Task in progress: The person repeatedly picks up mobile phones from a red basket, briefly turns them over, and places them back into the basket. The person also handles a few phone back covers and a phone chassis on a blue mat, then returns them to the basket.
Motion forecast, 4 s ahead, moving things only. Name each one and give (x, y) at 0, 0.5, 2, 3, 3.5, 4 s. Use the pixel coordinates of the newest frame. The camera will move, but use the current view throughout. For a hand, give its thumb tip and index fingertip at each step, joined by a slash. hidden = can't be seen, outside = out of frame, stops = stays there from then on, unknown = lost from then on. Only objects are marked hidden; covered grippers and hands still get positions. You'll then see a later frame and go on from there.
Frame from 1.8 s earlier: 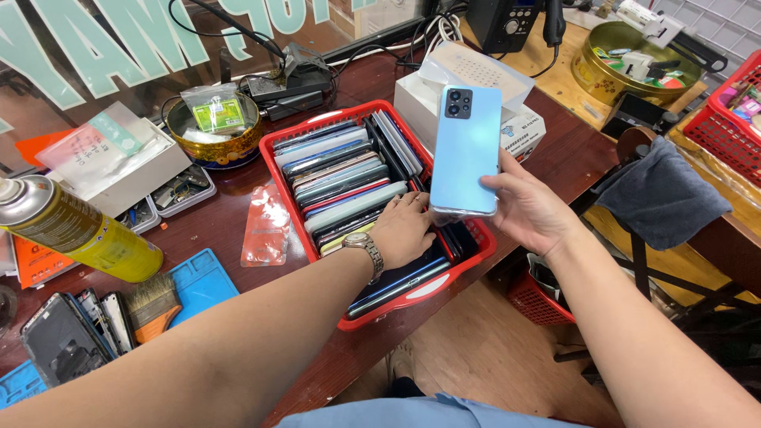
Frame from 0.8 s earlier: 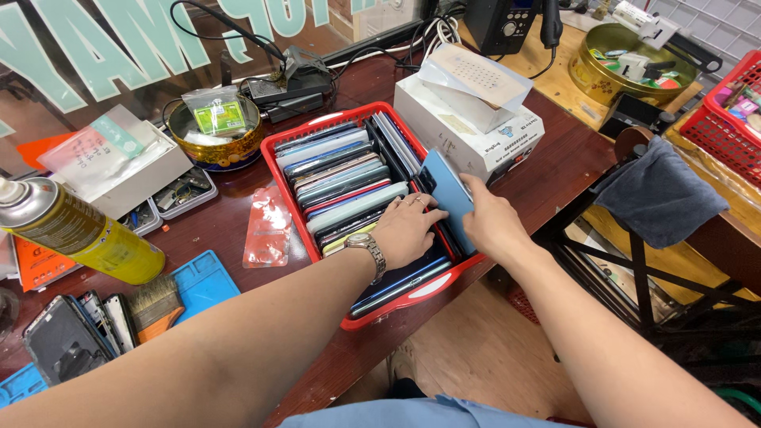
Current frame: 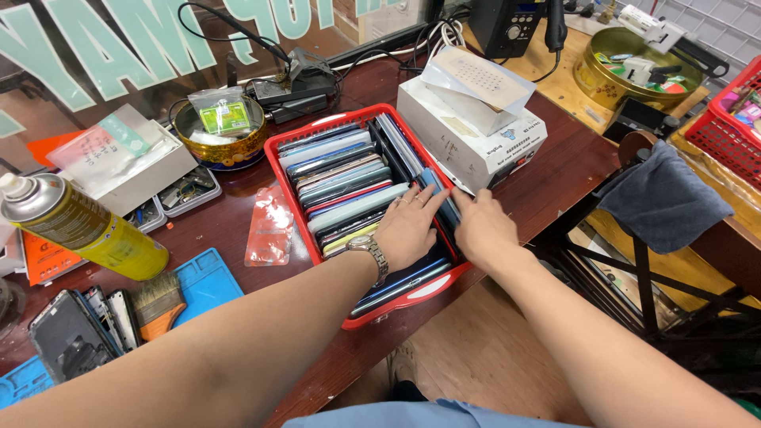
dark blue POCO back cover: hidden hidden outside outside (170, 299) (260, 256)
dark phone screen chassis: (69, 339) (69, 339) hidden (161, 292) (209, 289) (281, 284)
left hand: (431, 234)/(444, 189) (379, 219)/(381, 196) (11, 389)/(41, 374) outside/(25, 358) (148, 305)/(145, 285) (258, 262)/(253, 213)
right hand: (464, 225)/(455, 189) (379, 204)/(377, 191) (72, 351)/(79, 340) (162, 274)/(150, 268) (209, 261)/(196, 247) (270, 222)/(270, 165)

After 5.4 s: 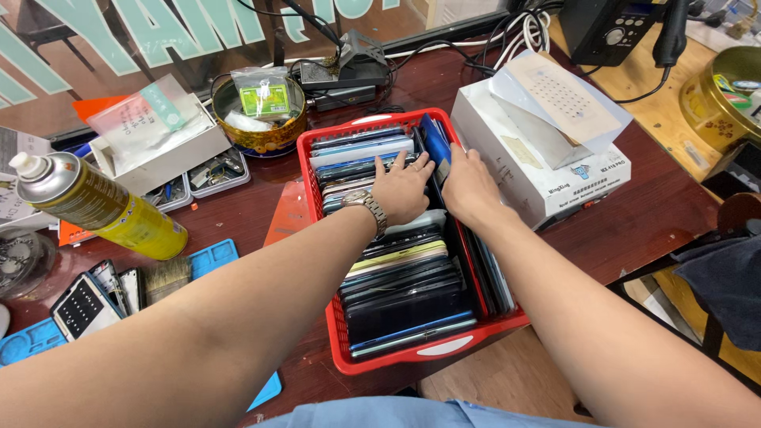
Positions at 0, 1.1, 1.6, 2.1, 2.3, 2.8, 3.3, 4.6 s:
dark blue POCO back cover: (436, 143) (454, 138) (443, 154) (444, 149) (443, 141) (445, 141) (447, 139) (476, 124)
left hand: (423, 201)/(432, 161) (426, 205)/(434, 164) (422, 203)/(431, 162) (428, 164)/(422, 167) (440, 166)/(423, 160) (450, 160)/(434, 170) (437, 161)/(423, 172) (446, 166)/(429, 177)
right hand: (455, 177)/(460, 141) (473, 164)/(481, 139) (457, 179)/(463, 156) (455, 181)/(464, 153) (455, 178)/(465, 151) (456, 179)/(456, 145) (462, 165)/(467, 148) (457, 174)/(476, 143)

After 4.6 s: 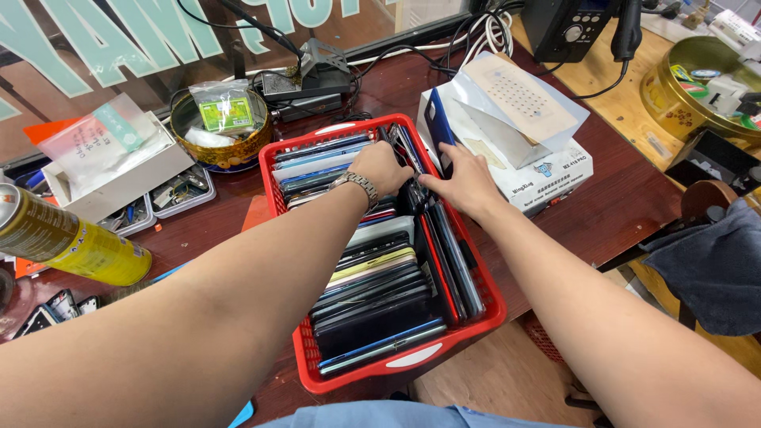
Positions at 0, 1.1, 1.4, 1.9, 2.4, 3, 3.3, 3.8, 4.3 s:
dark blue POCO back cover: (439, 128) (438, 121) (438, 118) (404, 162) (407, 172) stops
dark phone screen chassis: hidden hidden hidden (362, 152) (375, 161) (378, 320) (376, 332) stops
blue realme phone housing: (52, 347) (52, 347) (52, 347) (52, 347) (52, 347) (52, 347) (52, 347) (52, 347) (67, 356)
left hand: (410, 172)/(394, 183) (418, 162)/(391, 173) (425, 165)/(398, 160) (368, 153)/(358, 171) (370, 169)/(362, 179) (346, 310)/(349, 313) (351, 373)/(353, 305) (256, 323)/(258, 295) (46, 365)/(21, 380)
right hand: (420, 180)/(438, 147) (429, 178)/(433, 170) (462, 142)/(450, 124) (410, 181)/(406, 151) (414, 181)/(414, 170) (399, 307)/(383, 299) (377, 363)/(374, 299) (249, 331)/(257, 281) (97, 340)/(113, 337)

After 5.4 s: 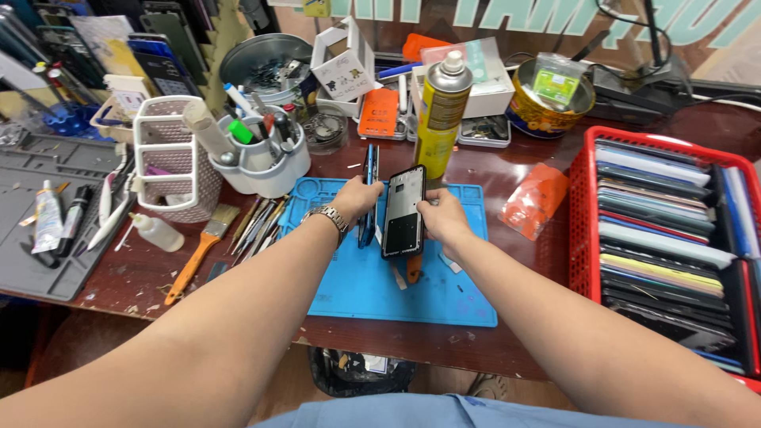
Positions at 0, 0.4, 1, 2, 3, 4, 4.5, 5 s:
blue realme phone housing: (369, 194) (366, 192) (529, 207) outside outside outside outside outside
white and black phone chassis: (403, 210) (410, 224) hidden (458, 217) stops
left hand: (380, 189)/(375, 191) (370, 187)/(373, 184) (522, 200)/(518, 188) outside outside outside outside outside
right hand: (418, 205)/(423, 197) (432, 217)/(435, 208) (547, 227)/(535, 210) outside outside outside outside outside

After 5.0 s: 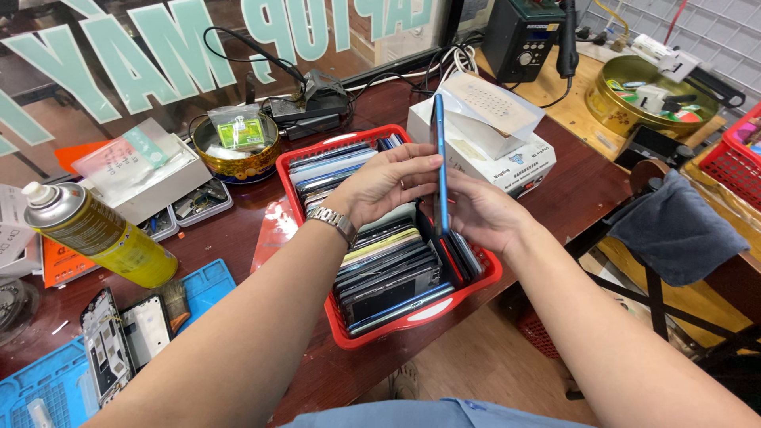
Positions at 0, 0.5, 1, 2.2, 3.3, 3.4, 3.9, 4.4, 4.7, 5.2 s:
blue realme phone housing: (441, 164) (435, 149) (443, 156) (476, 187) (450, 236) (450, 236) (399, 137) (396, 147) (407, 111) (385, 106)
left hand: (432, 160)/(436, 152) (410, 145)/(416, 135) (414, 154)/(416, 148) (427, 247)/(431, 242) (414, 251)/(407, 216) (416, 251)/(409, 214) (389, 197)/(379, 163) (391, 185)/(380, 160) (400, 164)/(390, 120) (381, 152)/(380, 133)
right hand: (444, 170)/(429, 168) (451, 157)/(443, 143) (459, 159)/(457, 144) (478, 190)/(486, 172) (451, 238)/(459, 221) (452, 236)/(458, 217) (401, 147)/(410, 126) (396, 157)/(399, 146) (395, 127)/(405, 116) (381, 122)/(383, 117)

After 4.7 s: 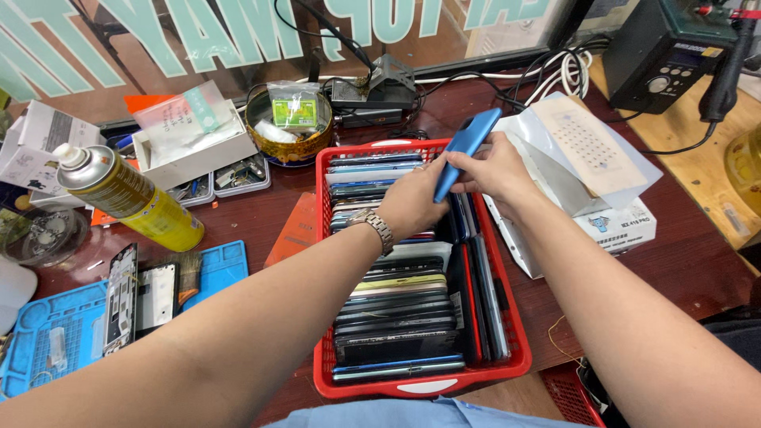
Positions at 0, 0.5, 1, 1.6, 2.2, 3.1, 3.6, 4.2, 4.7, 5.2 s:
blue realme phone housing: (466, 152) (440, 141) (403, 163) (371, 189) (464, 164) (430, 169) (418, 188) (404, 212) stops
white and black phone chassis: (155, 300) (155, 300) (155, 300) (155, 300) (155, 300) (155, 300) (155, 300) (154, 311) (154, 321) (164, 284)
mint green phone housing: (120, 300) (120, 300) (120, 300) (120, 300) (120, 300) (120, 300) (120, 300) (105, 316) (126, 289) (130, 284)
left hand: (446, 202)/(448, 146) (426, 181)/(432, 157) (396, 185)/(403, 177) (361, 225)/(368, 202) (416, 184)/(427, 162) (409, 198)/(419, 163) (388, 200)/(384, 163) (138, 278)/(115, 266) (101, 308)/(115, 286) (82, 319)/(113, 295)
right hand: (451, 156)/(468, 141) (434, 149)/(441, 138) (430, 176)/(421, 151) (401, 189)/(411, 167) (472, 169)/(482, 162) (436, 211)/(446, 165) (400, 183)/(418, 154) (215, 256)/(222, 237) (182, 314)/(195, 306) (198, 271)/(204, 268)

